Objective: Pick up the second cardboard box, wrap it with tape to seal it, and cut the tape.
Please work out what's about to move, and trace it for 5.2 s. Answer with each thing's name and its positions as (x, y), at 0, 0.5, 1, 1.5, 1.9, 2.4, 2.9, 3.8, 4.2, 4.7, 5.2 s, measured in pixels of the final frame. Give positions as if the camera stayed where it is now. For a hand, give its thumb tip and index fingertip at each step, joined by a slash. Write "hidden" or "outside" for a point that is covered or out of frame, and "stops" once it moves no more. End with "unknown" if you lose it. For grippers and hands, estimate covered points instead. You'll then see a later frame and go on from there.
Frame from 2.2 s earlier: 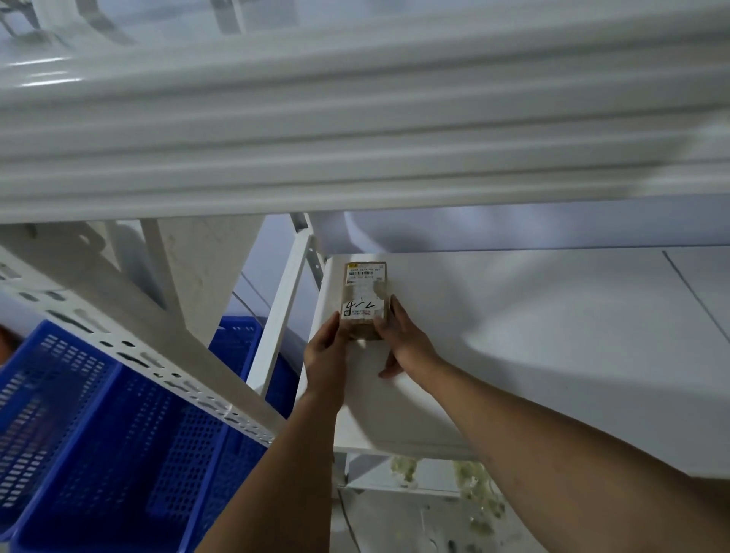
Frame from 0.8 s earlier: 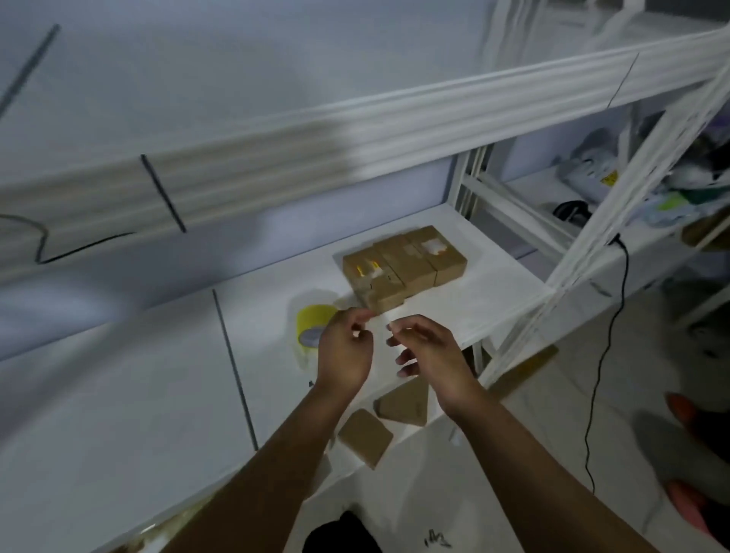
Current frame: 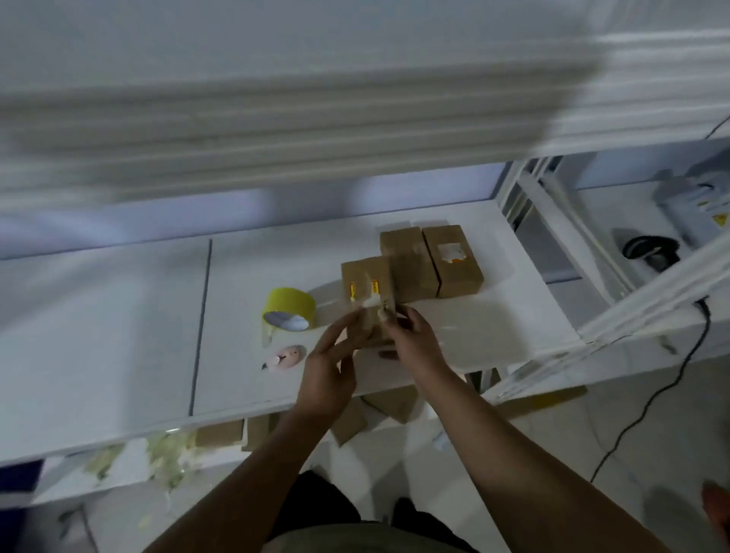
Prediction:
cardboard box with yellow-red stickers: (370, 299) (372, 316) (367, 319) (352, 316) (352, 316) (352, 316) (352, 316) (366, 303) (315, 297) (225, 305) (237, 308)
yellow tape roll: (289, 310) (289, 310) (289, 310) (290, 310) (282, 304) (338, 275) (423, 322) (420, 319) (380, 320) (346, 311) hidden
left hand: (342, 352)/(364, 319) (356, 323)/(357, 320) (249, 325)/(261, 323) (257, 322)/(273, 300) (269, 321)/(276, 318) (297, 296)/(298, 296) (318, 317)/(318, 320) (360, 310)/(341, 315) (294, 311)/(314, 312) (215, 308)/(213, 313) (216, 306)/(220, 318)
right hand: (379, 311)/(387, 305) (389, 319)/(385, 326) (378, 319)/(382, 331) (289, 303)/(298, 284) (264, 300)/(281, 295) (330, 271)/(355, 271) (387, 304)/(423, 311) (397, 301)/(418, 318) (364, 287)/(369, 308) (304, 308)/(344, 292) (292, 299)/(304, 278)

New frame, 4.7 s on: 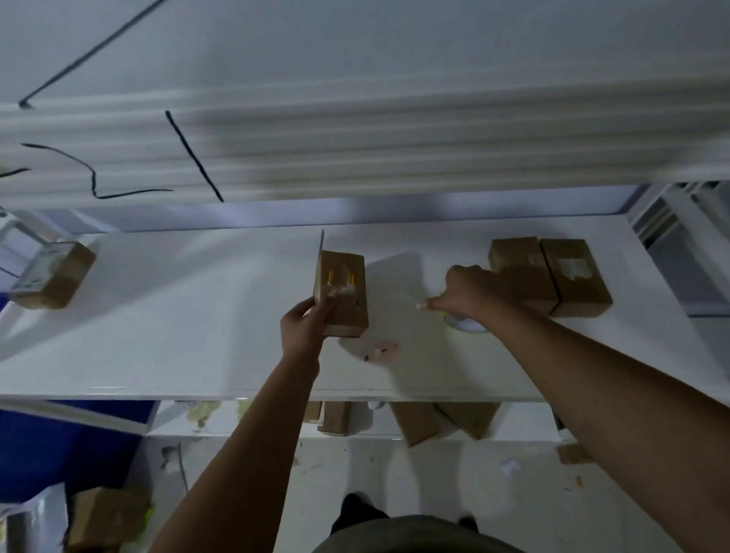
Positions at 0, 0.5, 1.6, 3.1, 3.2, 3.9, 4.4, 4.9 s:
cardboard box with yellow-red stickers: (341, 293) (344, 296) (339, 300) (326, 285) (334, 287) (345, 304) (343, 301) (342, 291)
yellow tape roll: (464, 316) hidden (432, 302) (432, 302) (432, 302) (429, 296) (427, 293) (439, 241)
small pink cutter: (384, 351) (384, 351) (398, 341) hidden hidden (405, 337) stops
left hand: (335, 295)/(329, 299) (332, 293)/(328, 304) (330, 299)/(331, 309) (325, 287)/(339, 285) (330, 287)/(344, 285) (340, 299)/(351, 312) (345, 301)/(337, 288) (400, 270)/(413, 280)
right hand: (415, 306)/(456, 296) (401, 296)/(414, 277) (393, 337)/(397, 344) (365, 293)/(367, 290) (364, 291)/(372, 293) (400, 289)/(413, 296) (412, 286)/(438, 292) (428, 236)/(449, 242)

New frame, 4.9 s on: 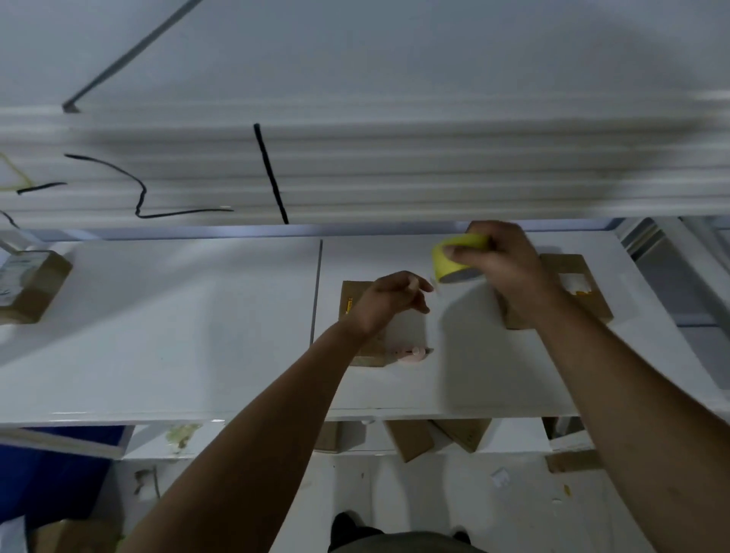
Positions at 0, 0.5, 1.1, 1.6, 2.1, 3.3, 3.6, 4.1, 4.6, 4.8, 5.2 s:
yellow tape roll: (460, 258) (441, 298) (448, 321) (441, 326) (446, 324) (539, 324) (499, 297) (508, 321) (470, 329) (466, 334) (452, 342)
left hand: (410, 285)/(423, 295) (414, 302)/(442, 305) (433, 349)/(450, 343) (409, 320)/(414, 319) (402, 310)/(406, 307) (478, 312)/(500, 327) (466, 316)/(479, 295) (452, 331)/(487, 312) (421, 353)/(443, 323) (437, 343)/(450, 316) (420, 348)/(442, 325)
right hand: (445, 252)/(465, 258) (441, 284)/(465, 291) (463, 305)/(464, 304) (467, 303)/(450, 307) (424, 357)/(436, 344) (477, 377)/(492, 362) (567, 319)/(519, 295) (520, 290)/(488, 288) (476, 294)/(463, 275) (467, 291)/(454, 274) (446, 297)/(441, 287)

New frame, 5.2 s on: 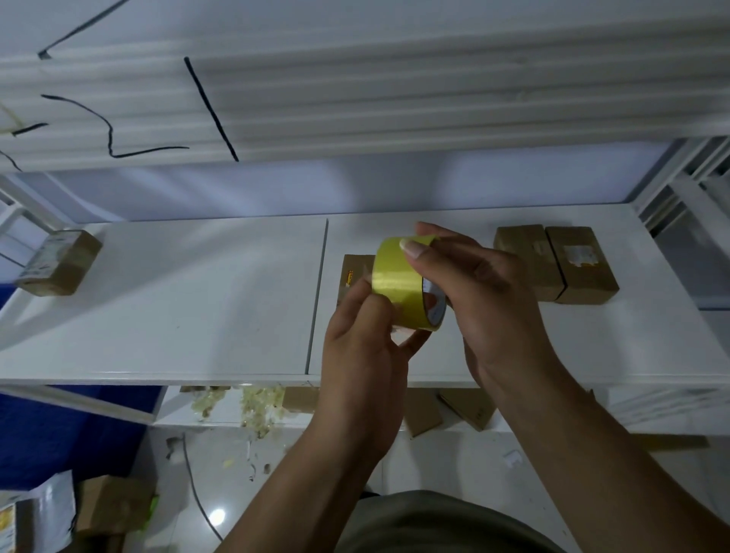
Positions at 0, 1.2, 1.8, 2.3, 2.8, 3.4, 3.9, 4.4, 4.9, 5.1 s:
yellow tape roll: (408, 283) (436, 281) (429, 268) (426, 257) (417, 267) (407, 281) (415, 286) (429, 298) (401, 334) (399, 342)
left hand: (393, 300)/(415, 279) (417, 297)/(421, 299) (413, 287)/(405, 287) (415, 285)/(428, 267) (417, 322)/(428, 283) (403, 310)/(413, 287) (402, 322)/(418, 290) (410, 316)/(405, 298) (349, 309)/(364, 321) (346, 327)/(358, 333)
right hand: (408, 245)/(406, 236) (453, 231)/(442, 248) (441, 219)/(435, 233) (438, 224)/(430, 223) (419, 235)/(417, 245) (414, 252)/(408, 256) (417, 253)/(411, 252) (423, 258)/(416, 275) (397, 381)/(387, 332) (394, 386)/(384, 327)

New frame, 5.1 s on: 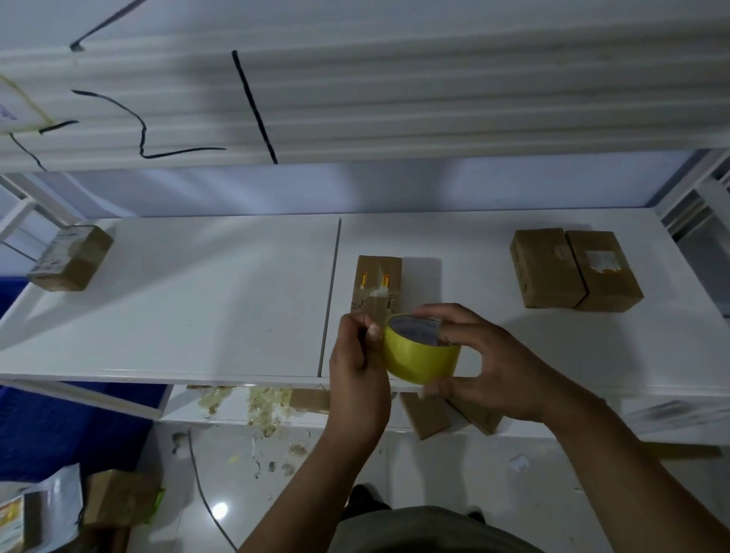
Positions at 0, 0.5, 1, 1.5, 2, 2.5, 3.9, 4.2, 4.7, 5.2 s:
cardboard box with yellow-red stickers: (378, 290) (378, 290) (378, 290) (378, 290) (378, 290) (373, 286) (393, 266) (382, 259) (360, 253) (382, 278)
yellow tape roll: (421, 349) (423, 340) (421, 325) (400, 328) (433, 307) (423, 303) (443, 297) (432, 293) (461, 315) (432, 315)
left hand: (365, 332)/(378, 339) (364, 331)/(374, 342) (388, 310)/(389, 316) (354, 310)/(366, 316) (340, 288)/(345, 292) (358, 289)/(367, 316) (357, 290)/(372, 286) (396, 274)/(381, 278) (332, 257)/(352, 265) (342, 275)/(367, 288)
right hand: (417, 395)/(405, 333) (406, 368)/(418, 348) (408, 344)/(438, 337) (410, 344)/(423, 336) (398, 287)/(436, 290) (390, 289)/(418, 291) (425, 276)/(459, 304) (431, 263)/(415, 283) (453, 289)/(492, 321) (404, 293)/(444, 325)

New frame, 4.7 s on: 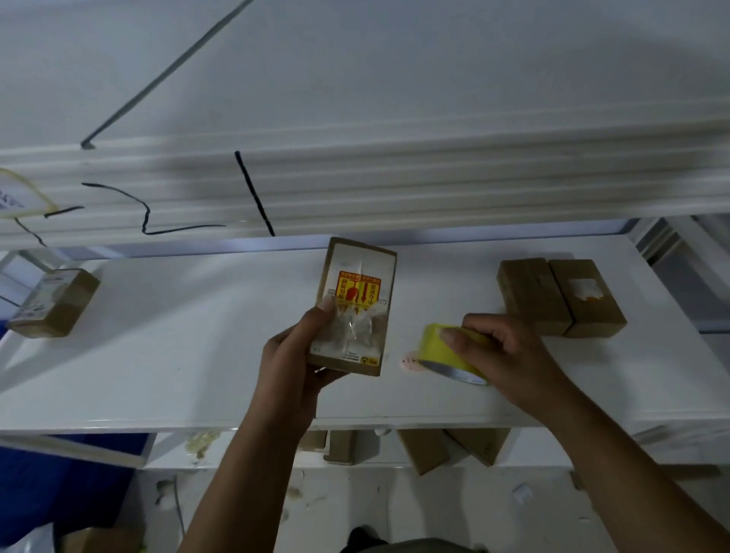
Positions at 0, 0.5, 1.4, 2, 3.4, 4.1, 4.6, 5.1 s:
cardboard box with yellow-red stickers: (354, 306) (375, 325) (414, 327) (385, 311) (360, 337) (355, 312) stops
yellow tape roll: (454, 355) (426, 355) (439, 333) (463, 364) (440, 354) (443, 331) (445, 315) (445, 315)
small pink cutter: (413, 363) (413, 363) (413, 363) (413, 363) (413, 363) (413, 363) (408, 356) (414, 316)
left hand: (325, 302)/(345, 307) (335, 317)/(360, 327) (379, 323)/(397, 331) (354, 308)/(379, 310) (364, 336)/(362, 347) (355, 305)/(354, 324) (360, 310)/(349, 316) (359, 310)/(351, 316)
right hand: (445, 330)/(485, 360) (397, 335)/(438, 365) (444, 318)/(435, 315) (434, 340)/(479, 371) (423, 333)/(457, 350) (423, 322)/(442, 314) (418, 363)/(412, 351) (411, 310)/(429, 316)

